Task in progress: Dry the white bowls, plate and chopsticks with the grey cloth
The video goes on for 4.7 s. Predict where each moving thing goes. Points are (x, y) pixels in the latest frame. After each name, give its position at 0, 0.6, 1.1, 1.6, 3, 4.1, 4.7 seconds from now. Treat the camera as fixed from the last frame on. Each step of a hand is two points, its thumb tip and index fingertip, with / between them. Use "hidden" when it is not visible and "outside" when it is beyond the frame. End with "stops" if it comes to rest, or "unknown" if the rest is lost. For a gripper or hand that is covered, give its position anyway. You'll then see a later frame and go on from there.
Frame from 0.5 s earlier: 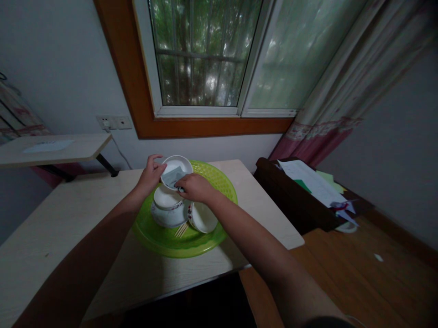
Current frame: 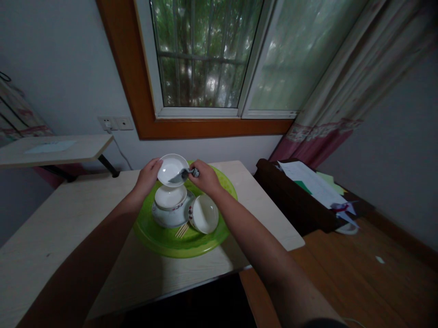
white bowl with patterned rim: (173, 170) (172, 187) (171, 193) (172, 195) (172, 196) (164, 201) (164, 201)
white bowl with patterned rim: (204, 214) (204, 214) (204, 214) (204, 214) (204, 212) (178, 172) (173, 171)
grey cloth: (183, 175) (198, 182) (194, 187) (194, 188) hidden (198, 178) (185, 162)
left hand: (162, 161)/(164, 160) (174, 170)/(174, 172) (175, 175)/(175, 179) (175, 178)/(175, 181) (180, 183)/(178, 184) (170, 163)/(174, 164) (165, 162)/(162, 161)
right hand: (190, 174)/(189, 171) (200, 176)/(197, 178) (191, 193)/(192, 194) (191, 195)/(193, 196) (207, 202)/(202, 200) (190, 161)/(195, 169) (185, 151)/(186, 151)

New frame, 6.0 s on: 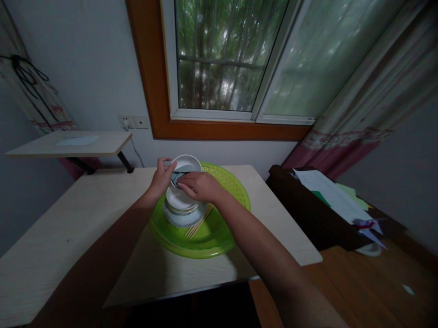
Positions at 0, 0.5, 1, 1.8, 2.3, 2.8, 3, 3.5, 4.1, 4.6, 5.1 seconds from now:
grey cloth: (178, 177) (179, 175) (178, 173) (184, 171) (180, 169) (186, 165) (182, 175) (179, 167) (186, 169) (175, 173) (186, 164)
right hand: (181, 186)/(179, 185) (181, 183)/(176, 179) (174, 198)/(171, 181) (186, 184)/(185, 182) (173, 200)/(171, 177) (177, 187)/(185, 173) (180, 188)/(183, 182) (172, 200)/(171, 176) (175, 189)/(185, 180) (173, 197)/(171, 178) (176, 190)/(179, 167)

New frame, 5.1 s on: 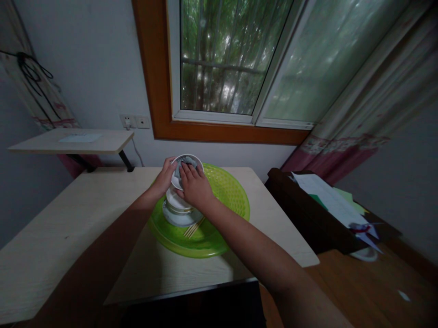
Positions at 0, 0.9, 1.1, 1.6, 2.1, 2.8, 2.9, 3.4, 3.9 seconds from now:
grey cloth: (186, 164) (177, 175) (177, 175) (183, 170) (179, 175) (180, 172) (181, 174) (184, 172) (177, 174)
right hand: (175, 190)/(179, 167) (176, 197)/(172, 179) (172, 199)/(173, 179) (177, 186)/(184, 178) (173, 194)/(175, 180) (185, 184)/(182, 181) (185, 181)/(184, 181) (187, 179)/(186, 179) (176, 196)/(172, 179)

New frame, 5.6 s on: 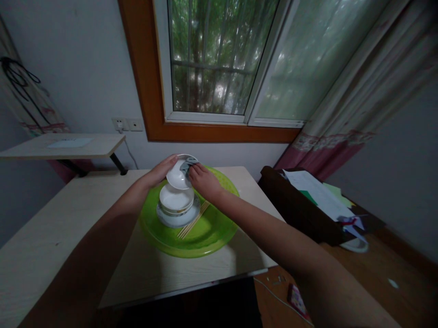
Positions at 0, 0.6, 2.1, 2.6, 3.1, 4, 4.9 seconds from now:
grey cloth: (188, 168) (175, 172) (183, 169) (178, 170) (183, 163) (176, 171) (182, 163)
left hand: (180, 158)/(187, 156) (172, 157)/(177, 152) (171, 158)/(173, 153) (169, 158)/(172, 155) (173, 162)/(176, 157) (169, 161)/(173, 156) (174, 162)/(178, 158)
right hand: (191, 180)/(188, 176) (178, 182)/(169, 163) (183, 186)/(180, 175) (173, 195)/(169, 177) (179, 185)/(178, 167) (174, 192)/(168, 178) (173, 182)/(178, 164)

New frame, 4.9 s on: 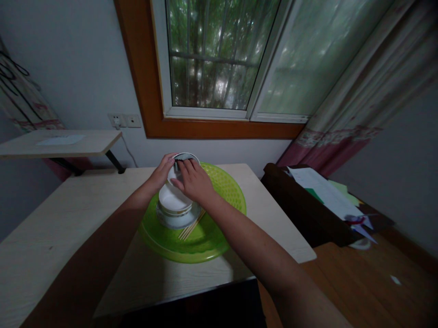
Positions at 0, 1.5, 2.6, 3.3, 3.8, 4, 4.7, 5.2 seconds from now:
grey cloth: (181, 160) (171, 172) (180, 165) (175, 174) (176, 169) (180, 168) (180, 173) (178, 173)
left hand: (173, 159)/(178, 155) (166, 157)/(170, 154) (176, 163)/(177, 156) (171, 160)/(173, 154) (174, 161)/(178, 156) (177, 163)/(180, 156) (171, 159)/(173, 152) (167, 157)/(169, 152)
right hand: (172, 180)/(178, 162) (170, 186)/(173, 177) (172, 189)/(181, 165) (178, 191)/(177, 182) (170, 194)/(173, 170) (172, 188)/(178, 165) (178, 189)/(182, 181) (183, 184)/(177, 177)

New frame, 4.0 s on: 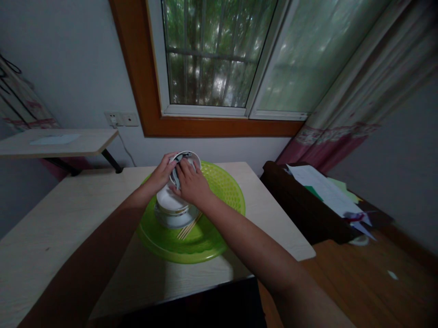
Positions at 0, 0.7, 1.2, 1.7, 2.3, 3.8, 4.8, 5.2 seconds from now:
white bowl with patterned rim: (184, 168) (179, 164) (178, 161) (179, 165) (179, 166) (179, 166) (180, 163) (183, 165)
left hand: (175, 161)/(178, 155) (169, 158)/(171, 151) (165, 156)/(167, 150) (167, 157)/(171, 153) (168, 157)/(173, 154) (169, 156)/(173, 153) (167, 157)/(172, 152) (170, 158)/(175, 154)
right hand: (170, 187)/(176, 164) (176, 189)/(181, 180) (182, 183)/(176, 176) (188, 171)/(183, 167) (187, 170)/(185, 160) (171, 188)/(180, 164) (173, 194)/(165, 174) (168, 195)/(167, 172)

